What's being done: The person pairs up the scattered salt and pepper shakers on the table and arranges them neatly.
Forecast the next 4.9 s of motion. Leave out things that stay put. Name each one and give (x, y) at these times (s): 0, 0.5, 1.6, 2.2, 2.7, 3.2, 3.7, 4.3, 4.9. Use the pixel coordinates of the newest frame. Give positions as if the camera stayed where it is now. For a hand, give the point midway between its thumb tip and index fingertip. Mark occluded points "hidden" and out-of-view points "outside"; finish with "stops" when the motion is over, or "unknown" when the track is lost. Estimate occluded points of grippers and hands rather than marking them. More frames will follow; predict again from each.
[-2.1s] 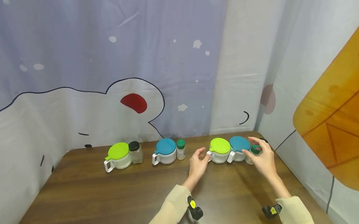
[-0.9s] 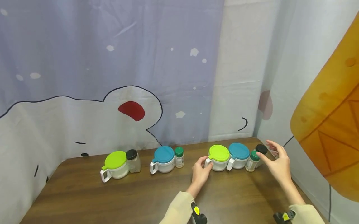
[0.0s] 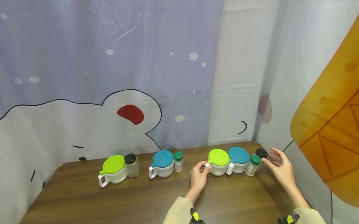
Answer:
right hand: (264, 152) (264, 154) (261, 154) (260, 153) (261, 154) (261, 155) (261, 155) (260, 158) (260, 158)

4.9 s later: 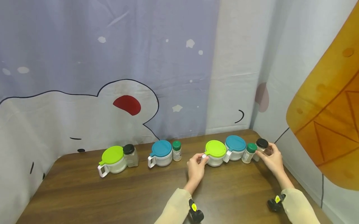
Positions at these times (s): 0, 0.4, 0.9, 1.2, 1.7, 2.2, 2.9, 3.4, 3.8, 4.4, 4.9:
white seasoning pot with lime-green lid: (215, 153) (215, 153) (213, 154) (212, 155) (210, 156) (207, 157) (204, 160) (201, 161) (198, 162) (193, 165) (188, 167)
square glass shaker with black cap: (260, 149) (260, 150) (261, 151) (263, 151) (263, 153) (262, 155) (258, 157) (252, 158) (245, 159) (236, 161) (226, 162)
left hand: (204, 154) (204, 155) (202, 155) (201, 156) (198, 157) (195, 159) (191, 162) (188, 163) (185, 164) (179, 167) (174, 169)
right hand: (256, 147) (257, 147) (258, 148) (259, 148) (260, 149) (259, 151) (255, 154) (248, 155) (242, 155) (232, 157) (223, 158)

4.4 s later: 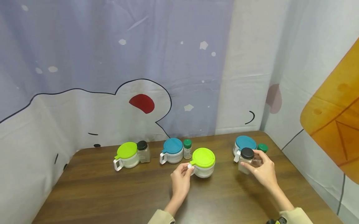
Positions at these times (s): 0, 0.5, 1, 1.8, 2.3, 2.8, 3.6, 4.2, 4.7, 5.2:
white seasoning pot with lime-green lid: (203, 162) (199, 164) (193, 166) (183, 168) (178, 170) (171, 172) (159, 174) (151, 176) (144, 178) (137, 179)
square glass shaker with black cap: (246, 161) (236, 161) (227, 162) (214, 164) (206, 165) (197, 166) (185, 167) (178, 167) (171, 168) (164, 168)
left hand: (190, 164) (185, 166) (181, 169) (170, 171) (164, 172) (158, 176) (146, 179) (138, 181) (131, 184) (124, 186)
right hand: (243, 157) (233, 158) (223, 158) (210, 161) (202, 162) (193, 163) (181, 164) (174, 164) (168, 165) (161, 165)

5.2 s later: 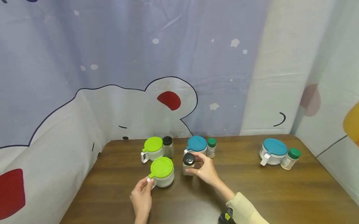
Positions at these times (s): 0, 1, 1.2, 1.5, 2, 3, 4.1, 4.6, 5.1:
white seasoning pot with lime-green lid: (162, 172) (155, 172) (154, 172) (154, 172) (154, 172) (153, 171) (150, 168) stops
square glass shaker with black cap: (188, 164) (178, 166) (177, 166) (175, 168) (175, 168) (170, 165) (166, 164) stops
left hand: (150, 177) (144, 178) (143, 177) (143, 177) (143, 177) (142, 176) (139, 173) stops
right hand: (186, 161) (175, 163) (174, 163) (173, 165) (172, 165) (168, 162) (165, 163) stops

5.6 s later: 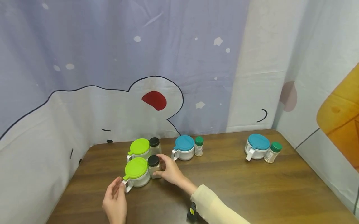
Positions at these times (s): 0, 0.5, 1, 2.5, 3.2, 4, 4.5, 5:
left hand: (120, 179) (124, 179) (138, 180) (171, 174) (184, 170) (197, 166) (203, 164) (210, 163)
right hand: (153, 164) (157, 162) (166, 164) (197, 160) (211, 156) (226, 157) (232, 158) (242, 157)

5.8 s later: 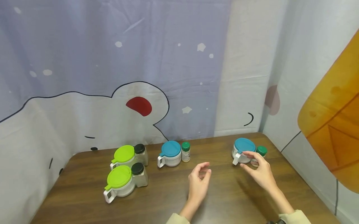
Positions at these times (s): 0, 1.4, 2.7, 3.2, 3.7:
left hand: (207, 165) (216, 155) (230, 153) (234, 157) (236, 159)
right hand: (238, 158) (255, 150) stops

